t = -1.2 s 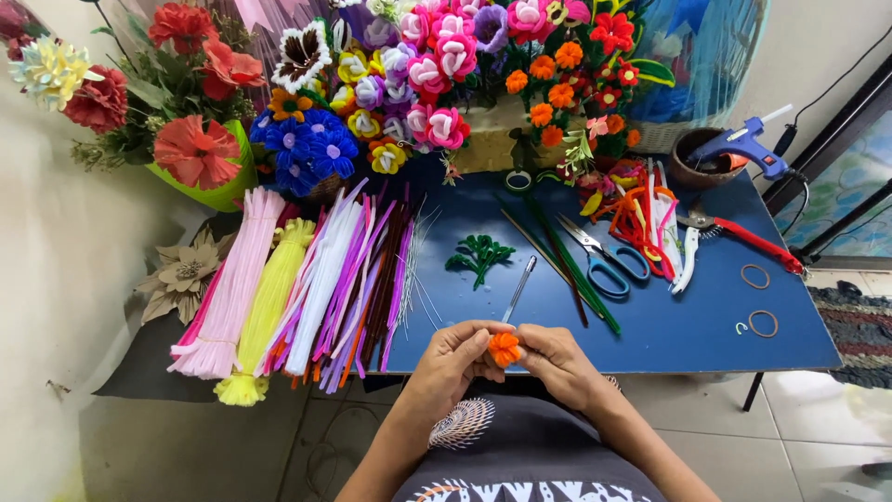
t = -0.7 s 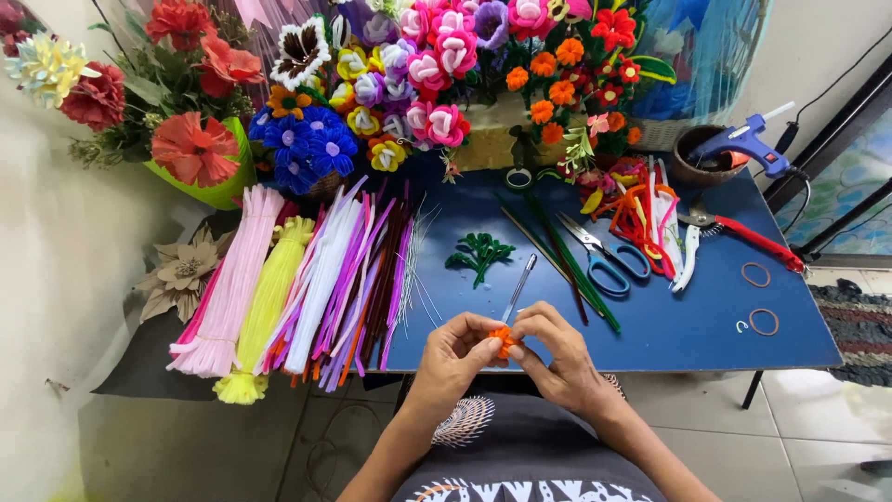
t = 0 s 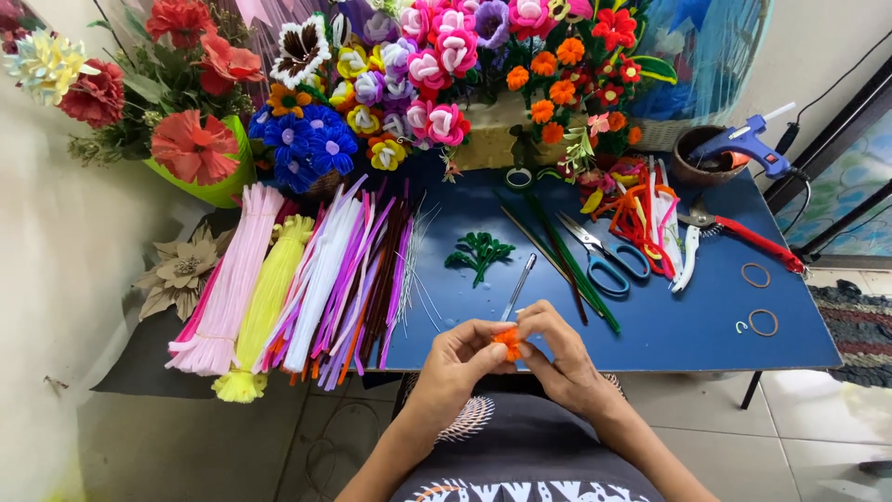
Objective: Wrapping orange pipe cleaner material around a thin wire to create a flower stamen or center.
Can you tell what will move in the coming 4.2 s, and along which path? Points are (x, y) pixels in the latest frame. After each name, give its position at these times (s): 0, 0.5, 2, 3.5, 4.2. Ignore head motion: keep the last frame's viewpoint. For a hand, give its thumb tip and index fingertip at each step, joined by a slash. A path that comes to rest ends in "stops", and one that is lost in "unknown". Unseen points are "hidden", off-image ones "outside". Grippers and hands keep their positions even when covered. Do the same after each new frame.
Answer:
left hand: (505, 346)/(514, 333) (503, 341)/(508, 337) (506, 342)/(517, 333) (517, 349)/(511, 315) (509, 348)/(516, 314)

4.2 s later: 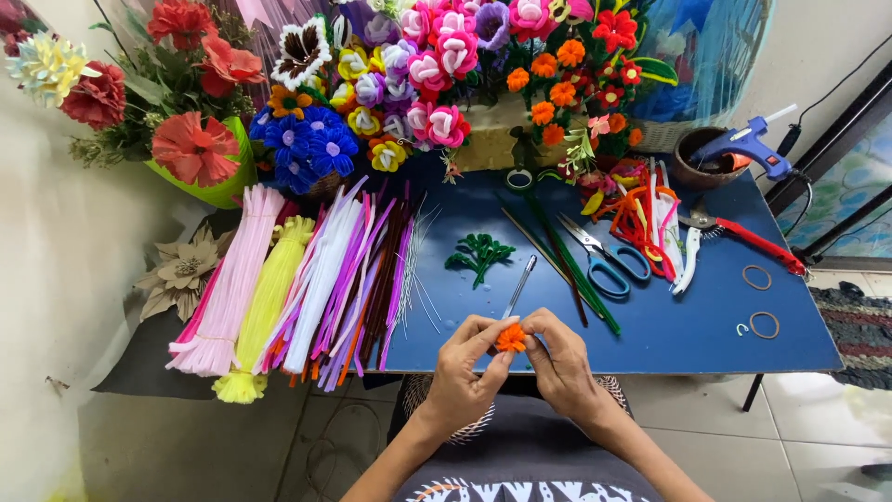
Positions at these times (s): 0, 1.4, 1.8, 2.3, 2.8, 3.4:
orange pipe cleaner flower: (511, 339) (500, 335) (497, 340) (489, 343) (496, 342) (504, 297)
left hand: (507, 350)/(515, 316) (489, 337)/(499, 317) (496, 341)/(499, 325) (502, 346)/(502, 345) (490, 336)/(501, 327) (473, 324)/(476, 304)
right hand: (526, 338)/(520, 337) (518, 334)/(500, 316) (510, 338)/(515, 353) (506, 345)/(517, 358) (507, 338)/(510, 355) (514, 307)/(511, 317)

